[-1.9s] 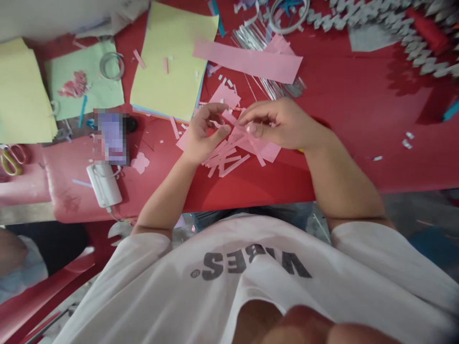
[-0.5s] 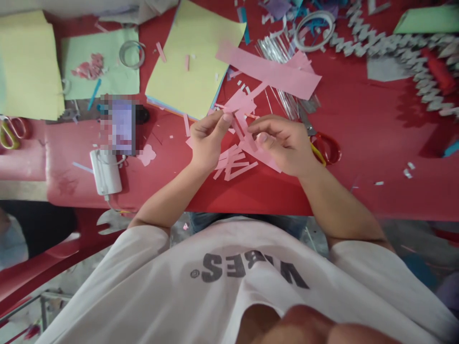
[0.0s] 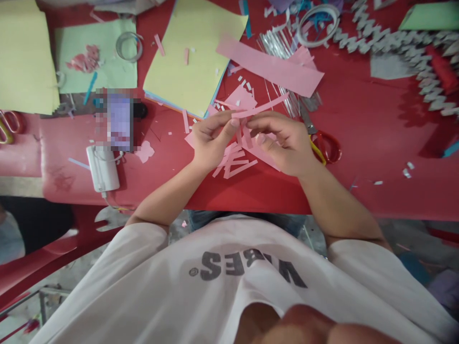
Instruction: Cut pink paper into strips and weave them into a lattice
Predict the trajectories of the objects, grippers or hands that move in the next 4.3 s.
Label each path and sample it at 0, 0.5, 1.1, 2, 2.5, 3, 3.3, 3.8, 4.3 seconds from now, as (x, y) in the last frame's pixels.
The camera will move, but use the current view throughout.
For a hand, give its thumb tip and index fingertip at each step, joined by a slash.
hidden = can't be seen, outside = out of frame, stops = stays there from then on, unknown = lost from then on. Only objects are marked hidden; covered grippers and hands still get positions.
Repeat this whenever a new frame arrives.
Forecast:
pink paper strip lattice: (244, 118) (254, 132) (257, 137) (257, 139) (258, 138) (247, 124) (252, 128) (256, 127) (253, 131)
left hand: (236, 120)/(245, 121) (252, 137)/(254, 137) (257, 143)/(256, 144) (255, 145)/(260, 141) (254, 141)/(254, 142) (241, 133)/(240, 133) (232, 136)/(238, 136) (243, 137)/(244, 127) (245, 135)/(245, 131)
right hand: (255, 140)/(246, 131) (267, 128)/(263, 123) (255, 135)/(259, 131) (261, 133)/(260, 137) (259, 142)/(262, 129) (282, 135)/(273, 137) (260, 132)/(257, 127) (266, 124)/(265, 128) (259, 129)/(262, 130)

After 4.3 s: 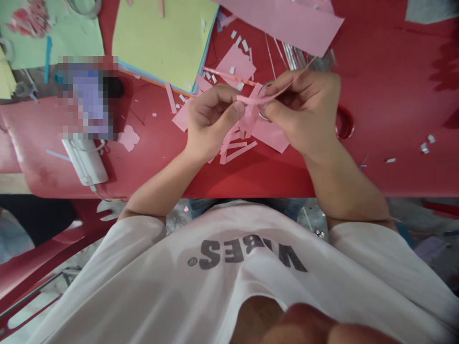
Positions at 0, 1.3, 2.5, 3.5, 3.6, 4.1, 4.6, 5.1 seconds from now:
pink paper strip lattice: (251, 105) (244, 96) (248, 105) (245, 105) (245, 106) (243, 106) (237, 100) (238, 100)
left hand: (240, 110)/(240, 106) (228, 100)/(227, 104) (237, 108)/(234, 106) (240, 101)/(238, 107) (240, 101)/(236, 107) (234, 103)/(231, 108) (227, 99)/(225, 105) (227, 95)/(227, 106)
right hand: (258, 101)/(261, 103) (246, 112)/(248, 115) (241, 114)/(257, 120) (242, 117)/(253, 122) (241, 117)/(253, 122) (237, 120)/(250, 122) (234, 120)/(243, 126) (233, 118)/(244, 126)

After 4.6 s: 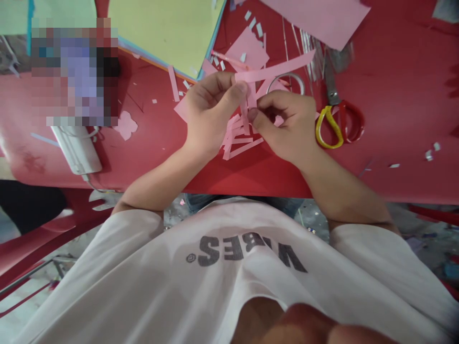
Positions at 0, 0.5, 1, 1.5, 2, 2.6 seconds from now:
pink paper strip lattice: (250, 90) (251, 90) (253, 93) (264, 96) (263, 100) (262, 103)
left hand: (239, 88)/(234, 95) (240, 83)/(238, 97) (250, 89)/(250, 100) (266, 105)/(261, 95) (262, 113)/(261, 103) (263, 96)/(256, 107)
right hand: (246, 112)/(253, 120) (245, 110)/(254, 120) (279, 97)/(282, 92) (268, 94)/(274, 104) (273, 98)/(272, 105) (264, 98)/(271, 108)

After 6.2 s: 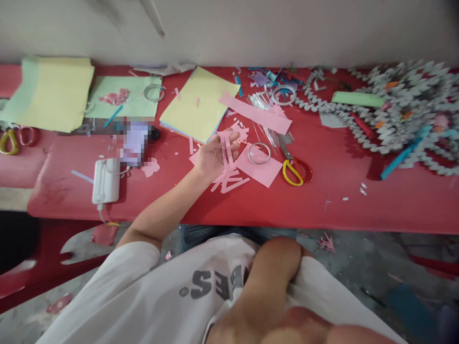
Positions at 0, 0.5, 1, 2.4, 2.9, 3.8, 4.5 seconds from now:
pink paper strip lattice: (227, 147) (233, 152) (242, 158) stops
left hand: (226, 142)/(231, 132) (237, 157)/(244, 140) (243, 167)/(253, 146) (242, 156)/(243, 158) (242, 157)/(237, 161) (237, 157)/(234, 160) (241, 159)/(239, 156)

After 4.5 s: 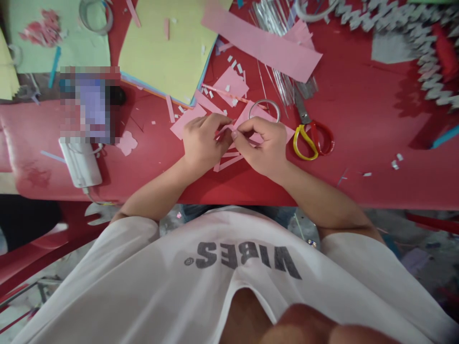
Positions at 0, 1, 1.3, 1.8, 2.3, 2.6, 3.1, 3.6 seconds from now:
pink paper strip lattice: (232, 128) (237, 122) (237, 123) (239, 124) (240, 125) (240, 124) (235, 122) (229, 117)
left hand: (233, 131)/(231, 126) (237, 122)/(229, 133) (238, 120)/(231, 132) (239, 125)/(235, 134) (237, 126)/(239, 131) (239, 120)/(241, 118) (231, 111)/(229, 121) (217, 103)/(221, 112)
right hand: (234, 131)/(238, 142) (237, 123)/(245, 135) (238, 121)/(246, 136) (236, 124)/(247, 135) (238, 125)/(245, 129) (239, 122)/(251, 131) (270, 108)/(268, 112) (236, 132)/(241, 122)

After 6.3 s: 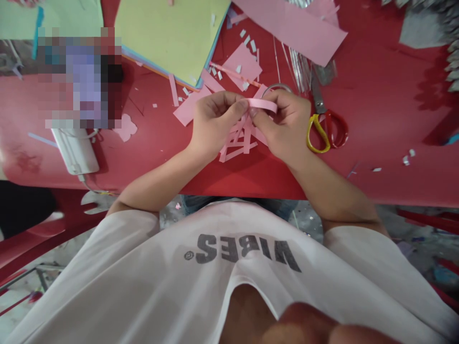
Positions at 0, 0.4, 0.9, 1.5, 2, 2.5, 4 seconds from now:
pink paper strip lattice: (252, 108) (255, 110) (254, 107) (251, 105) (250, 104) (251, 103) (261, 115)
left hand: (247, 96)/(244, 110) (249, 96)/(241, 111) (252, 113)/(252, 99) (247, 99)/(244, 103) (248, 97)/(250, 95) (248, 99)/(247, 98) (256, 120)/(262, 106)
right hand: (247, 109)/(254, 116) (259, 114)/(260, 98) (256, 108)/(265, 117) (325, 73)/(295, 76) (249, 111)/(255, 119) (251, 110)/(255, 119) (264, 118)/(265, 117)

